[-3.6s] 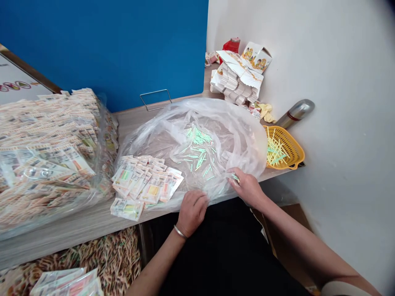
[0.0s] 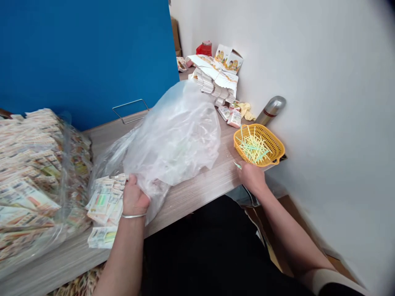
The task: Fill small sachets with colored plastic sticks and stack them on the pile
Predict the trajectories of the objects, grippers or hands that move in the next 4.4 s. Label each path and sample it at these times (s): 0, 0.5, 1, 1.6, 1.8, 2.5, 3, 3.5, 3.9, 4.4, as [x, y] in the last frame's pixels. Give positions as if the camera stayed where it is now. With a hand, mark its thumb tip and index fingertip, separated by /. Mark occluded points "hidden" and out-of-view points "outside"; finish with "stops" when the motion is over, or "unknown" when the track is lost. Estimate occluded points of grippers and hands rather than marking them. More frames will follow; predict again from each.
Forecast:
large translucent plastic bag: [176, 140] [190, 141] [194, 155] [199, 152] [195, 149] [197, 155] [189, 147] [164, 157] [170, 159] [172, 168]
small bunch of green and yellow sticks: [237, 165] [216, 160] [285, 187] [227, 180] [203, 150] [215, 160] [223, 154] [198, 122] [218, 133] [164, 168]
left hand: [132, 174]/[143, 166] [193, 202]/[190, 182] [227, 238]/[226, 220] [212, 205]/[210, 196] [221, 213]/[218, 200] [206, 228]/[208, 228] [153, 200]/[159, 186] [95, 197]/[112, 190] [105, 186]/[118, 174] [149, 193]/[154, 196]
right hand: [240, 168]/[241, 168] [212, 154]/[215, 163] [257, 184]/[248, 168] [219, 181]/[216, 172] [205, 154]/[205, 153] [208, 163]/[212, 171] [212, 158]/[210, 154] [200, 116]/[199, 118] [215, 136]/[218, 135] [169, 181]/[154, 169]

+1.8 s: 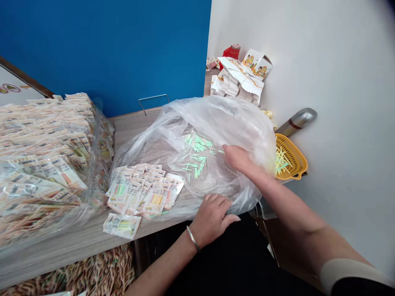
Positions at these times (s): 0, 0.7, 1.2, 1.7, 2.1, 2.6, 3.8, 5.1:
large translucent plastic bag: [216, 150] [219, 155] [221, 146] [202, 153] [204, 156] [211, 163] [211, 164] [218, 162]
small bunch of green and yellow sticks: [222, 151] [240, 164] [257, 160] [242, 123] [255, 137] [205, 165] [244, 210] [221, 166]
left hand: [239, 219]/[235, 205] [222, 232]/[223, 232] [181, 195]/[187, 182] [133, 182]/[144, 178] [143, 173]/[153, 164] [187, 187]/[189, 191] [172, 205]/[178, 207] [206, 209]/[206, 211]
right hand: [225, 156]/[224, 155] [234, 166]/[235, 174] [246, 161]/[241, 157] [249, 117]/[241, 118] [253, 139]/[253, 139] [209, 179]/[193, 164] [245, 209]/[251, 215] [215, 162]/[215, 174]

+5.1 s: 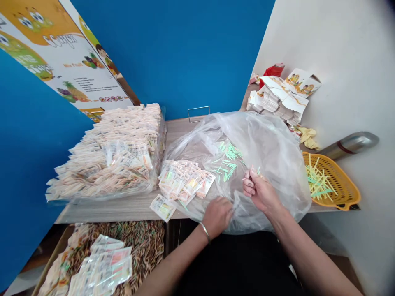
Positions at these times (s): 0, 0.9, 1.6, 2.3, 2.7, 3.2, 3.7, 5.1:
large translucent plastic bag: [250, 169] [250, 158] [250, 159] [247, 158] [248, 158] stops
small bunch of green and yellow sticks: [256, 172] [256, 156] [249, 160] [243, 147] [236, 151] [225, 158] hidden [220, 184]
left hand: [234, 208]/[233, 210] [254, 219]/[253, 214] [232, 199]/[235, 196] [235, 173]/[238, 169] unknown
right hand: [251, 167]/[248, 178] [249, 153]/[249, 161] [246, 162]/[246, 168] [243, 150]/[240, 151] unknown

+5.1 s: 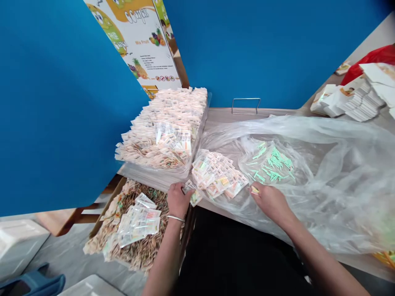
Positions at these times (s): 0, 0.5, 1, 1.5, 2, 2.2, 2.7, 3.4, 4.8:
large translucent plastic bag: [309, 177] [309, 177] [309, 177] [309, 177] [309, 177] [309, 177] [304, 187] [282, 164] hidden
small bunch of green and yellow sticks: [254, 190] [221, 190] [228, 177] [214, 189] [267, 185] [315, 192] outside [324, 174] hidden
small printed sachet: [193, 193] [200, 193] [214, 179] [210, 183] hidden hidden hidden hidden hidden
left hand: [192, 189]/[186, 187] [195, 195]/[195, 184] [209, 178]/[205, 168] [207, 174]/[208, 165] [213, 177]/[211, 168] [227, 185]/[225, 176] [236, 192]/[231, 185] [249, 201]/[246, 194] unknown
right hand: [253, 190]/[254, 193] [213, 194]/[209, 187] [222, 179]/[222, 175] [214, 201]/[213, 196] [260, 184]/[260, 191] [312, 187]/[304, 194] outside/[392, 223] [321, 175]/[321, 170] unknown

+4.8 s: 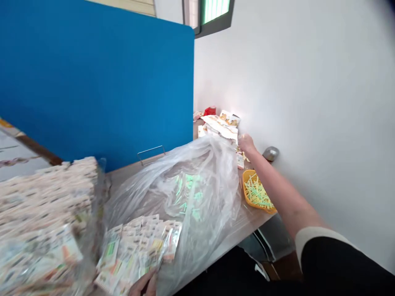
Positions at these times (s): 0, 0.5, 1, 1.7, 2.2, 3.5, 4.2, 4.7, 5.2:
large translucent plastic bag: hidden hidden [197, 194] [208, 188] stops
small bunch of green and yellow sticks: hidden [238, 150] [247, 156] [195, 220] [212, 217] [170, 225] [170, 224] [178, 225] [177, 225]

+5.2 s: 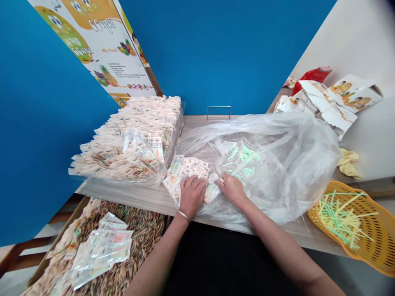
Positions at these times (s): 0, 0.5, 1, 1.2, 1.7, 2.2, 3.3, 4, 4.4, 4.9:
small bunch of green and yellow sticks: [220, 179] [235, 182] [239, 179] [247, 170] hidden hidden hidden hidden hidden hidden
small stack of printed sachets: [188, 177] [188, 177] [188, 177] [188, 177] [188, 177] [188, 177] [186, 185] [186, 178] [184, 186] [181, 184]
left hand: [206, 187]/[209, 181] [222, 183]/[222, 171] [225, 180]/[221, 187] [223, 180]/[217, 184] [229, 185]/[223, 185] [218, 183]/[224, 180] [190, 205]/[190, 203] [187, 204]/[186, 202] [187, 201]/[178, 191] [181, 199]/[161, 189]
right hand: [218, 182]/[223, 180] [228, 182]/[226, 184] [232, 180]/[229, 182] [239, 166]/[232, 170] [235, 156]/[220, 162] [221, 181]/[221, 174] [176, 160]/[177, 161] [183, 188]/[180, 185] [177, 175]/[180, 172] [181, 193]/[181, 184]

